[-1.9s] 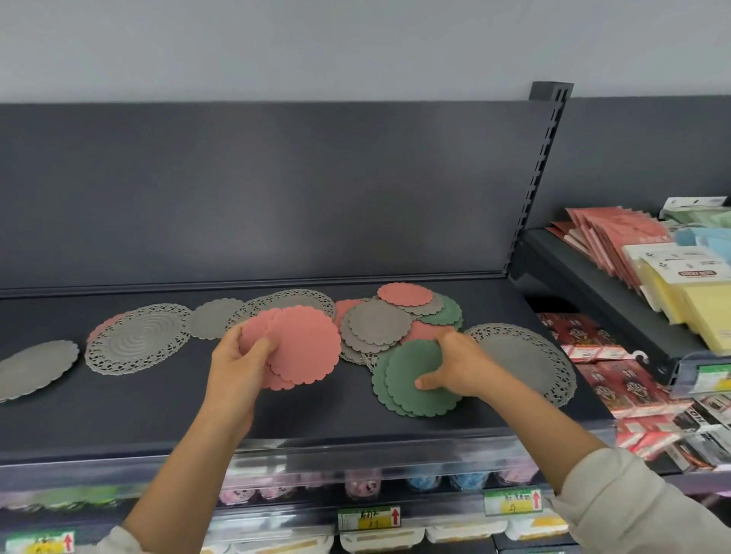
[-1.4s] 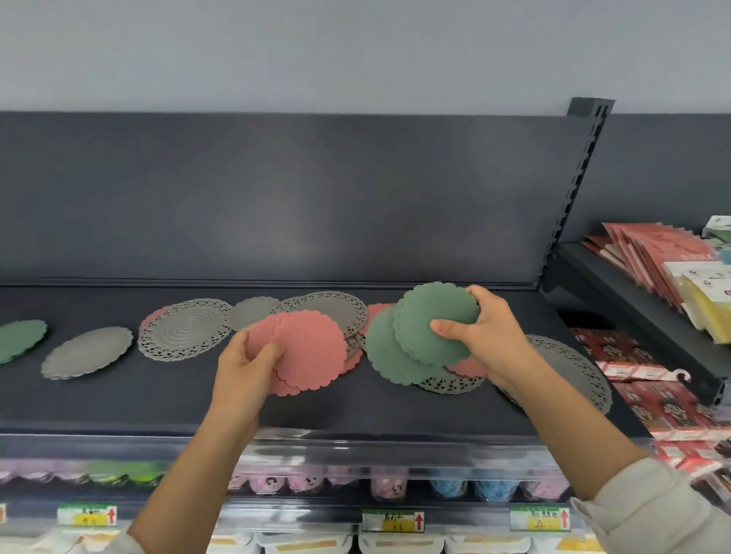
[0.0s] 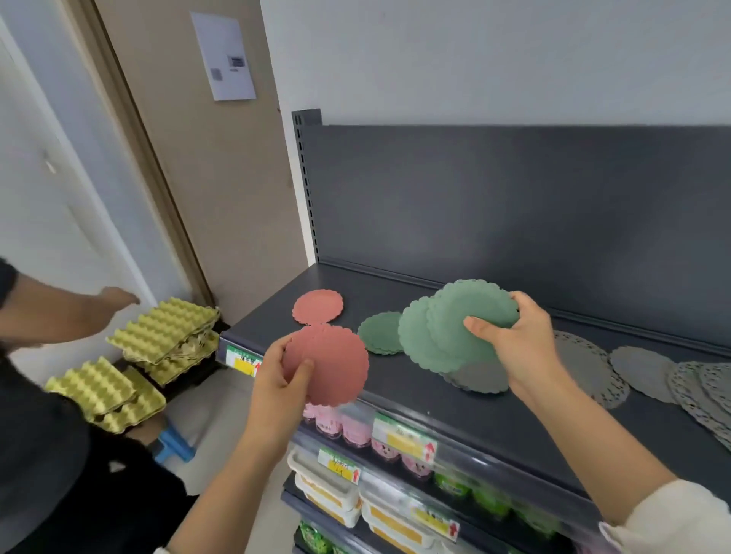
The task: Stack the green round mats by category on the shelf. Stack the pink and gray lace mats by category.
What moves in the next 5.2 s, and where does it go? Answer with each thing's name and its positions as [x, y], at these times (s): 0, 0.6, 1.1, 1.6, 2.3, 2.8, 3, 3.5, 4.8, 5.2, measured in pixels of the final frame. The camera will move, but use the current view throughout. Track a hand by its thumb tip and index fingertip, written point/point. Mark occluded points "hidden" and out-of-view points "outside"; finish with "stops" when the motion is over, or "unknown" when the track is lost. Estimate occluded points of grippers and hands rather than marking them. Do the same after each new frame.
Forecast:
bunch of pink round mats: [327, 364] [315, 306] [322, 305] [316, 305] stops
bunch of green round mats: [459, 324] [415, 270] [414, 270] [406, 280] [387, 308] [392, 327] stops
gray lace mat: [586, 369] [586, 369] [586, 369] [586, 369] [586, 369] [586, 369] [586, 369] [575, 349] outside outside
pink round mat: [518, 340] [518, 340] [518, 340] [518, 340] [518, 340] [518, 340] [518, 340] [518, 340] outside outside
left hand: [308, 357]/[304, 331] [296, 296]/[290, 274] [305, 284]/[318, 277] [378, 281]/[385, 268] [356, 286]/[370, 282] [402, 283]/[414, 277] [465, 304]/[475, 296] [526, 323]/[530, 309] outside outside
right hand: [462, 319]/[480, 306] [417, 267]/[431, 252] [418, 266]/[432, 253] [411, 276]/[426, 265] [384, 299]/[402, 287] [438, 315]/[460, 296] [525, 358]/[558, 329] [595, 363]/[603, 380] outside outside

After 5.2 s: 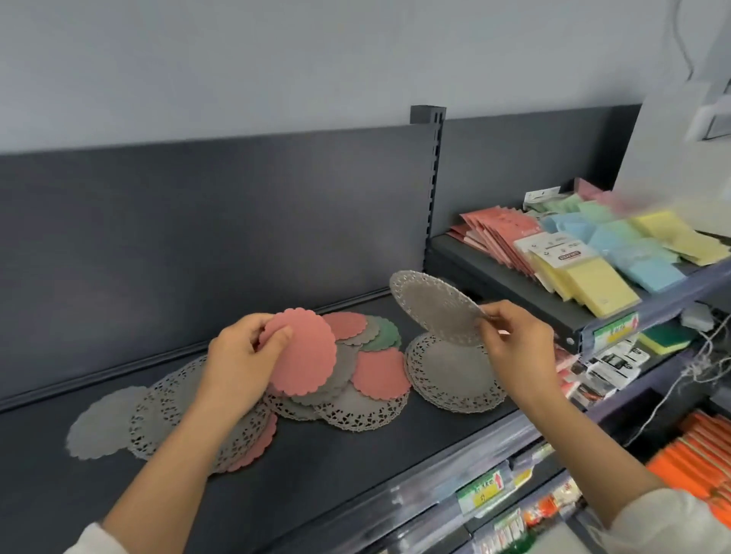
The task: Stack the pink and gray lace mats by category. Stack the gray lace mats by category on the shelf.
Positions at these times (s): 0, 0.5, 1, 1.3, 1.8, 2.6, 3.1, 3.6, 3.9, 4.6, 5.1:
gray lace mat: [440, 307] [449, 367] [457, 368] stops
pink round mat: [297, 351] [357, 358] [317, 415] [152, 482] outside outside outside hidden hidden hidden hidden
gray lace mat: [186, 388] [186, 388] [186, 388] [186, 388] [186, 388] [186, 388] [186, 388] [186, 388] [197, 378] [243, 338] [209, 358]
small gray round mat: hidden hidden hidden hidden hidden hidden hidden hidden [177, 411] [188, 404] [136, 414]
left hand: [286, 324]/[288, 320] [339, 336]/[341, 329] [299, 392]/[299, 391] [146, 450]/[144, 443] outside unknown
right hand: [480, 319]/[467, 313] [510, 391]/[477, 385] [348, 386]/[338, 353] [201, 440]/[193, 421] outside outside outside [184, 435]/[231, 384] [203, 391]/[224, 380] [282, 344]/[279, 351] [258, 370]/[242, 369]

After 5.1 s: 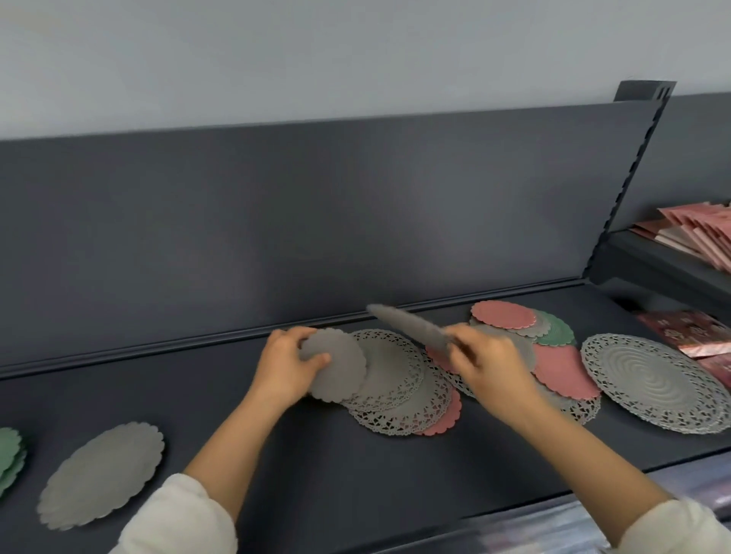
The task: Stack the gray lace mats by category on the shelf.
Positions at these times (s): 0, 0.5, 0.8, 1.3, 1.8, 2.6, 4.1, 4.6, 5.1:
gray lace mat: [411, 326] [395, 384] [398, 377] [522, 361] [649, 378] stops
small gray round mat: [332, 364] [285, 358] [265, 360] [345, 348] [426, 338] [279, 389] [289, 375] [68, 470] outside
small gray round mat: [305, 366] [305, 366] [305, 366] [305, 366] [305, 366] [305, 366] [307, 370] [111, 431] [53, 462]
gray lace mat: [383, 370] [383, 370] [383, 370] [383, 370] [383, 370] [370, 367] [417, 320] [312, 320] [254, 338]
left hand: [329, 352]/[318, 329] [282, 340]/[280, 325] [265, 342]/[263, 325] [343, 329]/[339, 311] [400, 321]/[393, 303] [264, 368]/[253, 349] [301, 356]/[279, 312] [77, 421]/[74, 415] [9, 437]/[14, 428]
right hand: [452, 344]/[436, 341] [402, 381]/[410, 335] [397, 391]/[406, 321] [544, 345]/[562, 336] [673, 381]/[730, 375] [369, 415]/[374, 359] [441, 346]/[438, 359] [359, 335]/[340, 329] [279, 365]/[261, 355]

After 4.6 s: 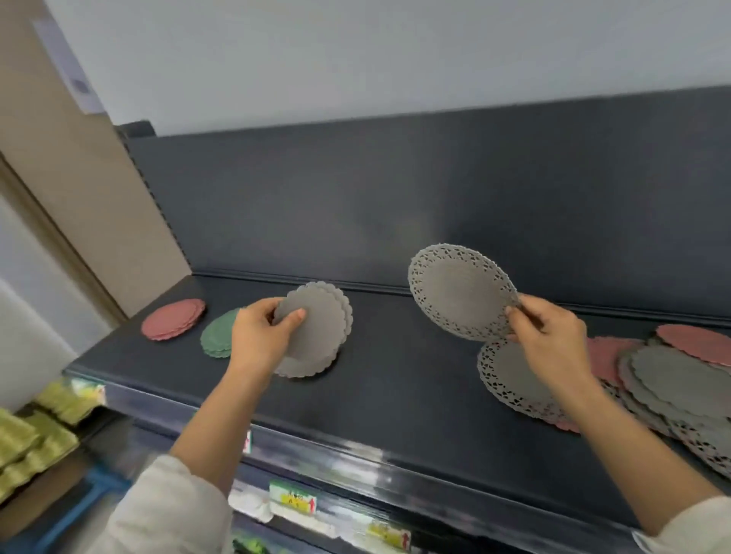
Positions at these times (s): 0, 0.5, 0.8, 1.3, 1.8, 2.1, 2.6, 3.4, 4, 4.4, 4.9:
small gray round mat: [310, 323] [282, 330] [304, 339] [305, 349] stops
small gray round mat: [319, 321] [280, 331] [303, 341] hidden hidden hidden hidden hidden hidden hidden hidden
gray lace mat: [463, 291] [395, 293] [373, 305] [350, 323] [347, 323] [359, 324] [504, 352] outside outside outside outside
gray lace mat: [520, 377] [520, 377] [520, 377] [520, 377] [520, 377] [521, 354] outside outside outside outside hidden
left hand: [303, 308]/[301, 305] [268, 308]/[268, 305] [291, 318]/[298, 311] [297, 286]/[325, 320] [323, 314]/[334, 297] [335, 316]/[346, 298] [471, 342]/[485, 318] [725, 379]/[730, 344] outside outside [700, 386]/[656, 338]
right hand: [508, 310]/[491, 300] [431, 314]/[419, 303] [402, 326]/[389, 309] [381, 346]/[371, 327] [493, 398]/[524, 384] [534, 383]/[538, 395] outside outside outside outside outside

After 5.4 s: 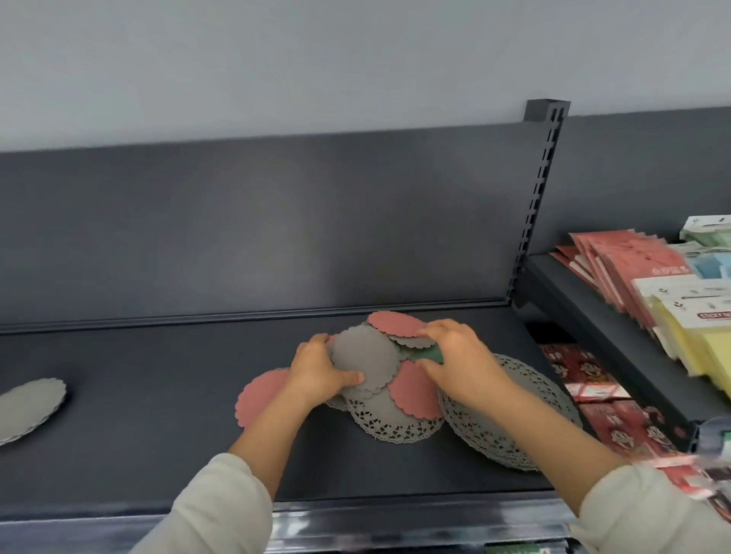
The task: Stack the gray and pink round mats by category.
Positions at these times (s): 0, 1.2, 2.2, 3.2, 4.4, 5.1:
pair of gray round mats: [363, 361] [278, 339] [267, 402] outside [2, 403] [38, 408]
small pink round mat: [396, 323] [386, 321] [374, 325] outside [64, 313] [53, 315]
small gray round mat: hidden [374, 341] [365, 364] outside [42, 348] [32, 346]
left hand: [363, 374]/[330, 337] [262, 339]/[259, 324] [251, 403]/[242, 381] outside outside [6, 380]/[28, 363]
right hand: [418, 355]/[414, 321] [402, 327]/[401, 330] [398, 348]/[393, 340] [18, 430]/outside [87, 336]/[77, 331] [70, 342]/[55, 339]

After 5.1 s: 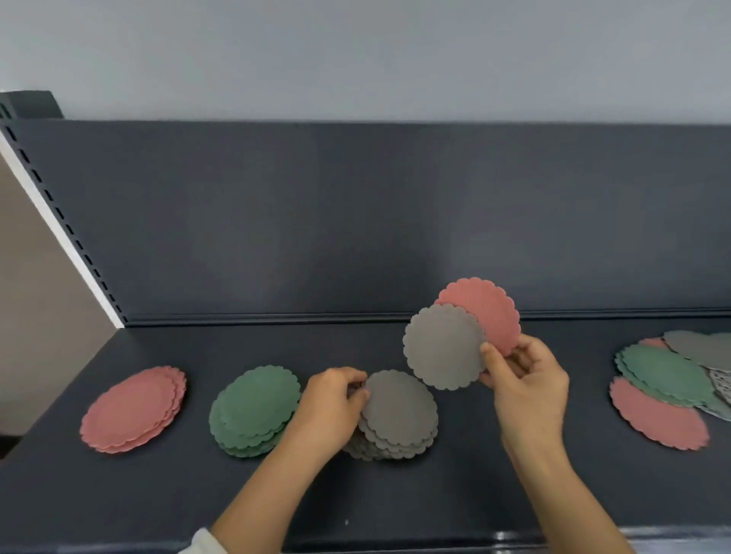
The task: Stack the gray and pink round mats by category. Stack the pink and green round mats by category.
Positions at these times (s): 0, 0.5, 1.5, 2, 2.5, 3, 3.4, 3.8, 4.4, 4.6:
pair of gray round mats: [399, 411] [392, 436] hidden hidden hidden hidden hidden hidden hidden hidden
small pink round mat: [480, 313] [402, 383] [491, 359] [313, 388] [115, 398] [113, 408] hidden hidden hidden hidden
small gray round mat: [444, 346] [393, 377] [395, 397] [388, 410] stops
pink round mat: [658, 415] [658, 415] [658, 415] [658, 415] [658, 415] [658, 415] [658, 415] [658, 415] [646, 403] [632, 396]
pair of green round mats: [662, 374] [662, 374] [662, 374] [662, 374] [662, 374] [662, 374] [662, 374] [662, 374] [672, 352] [716, 343]
left hand: [366, 380]/[366, 360] [375, 345]/[414, 366] [379, 391]/[367, 347] [301, 377]/[307, 364] [112, 388]/[95, 381] [250, 374]/[245, 347] [484, 391]/[480, 365] [655, 400]/[621, 367] [667, 418]/[615, 360] [638, 395]/[611, 362]
right hand: [484, 343]/[493, 340] [425, 411]/[416, 400] [507, 379]/[505, 383] [365, 409]/[354, 373] [301, 403]/[303, 377] [390, 389]/[392, 365] [649, 418]/[651, 397] [680, 411]/[674, 347] [715, 362]/[712, 369] outside

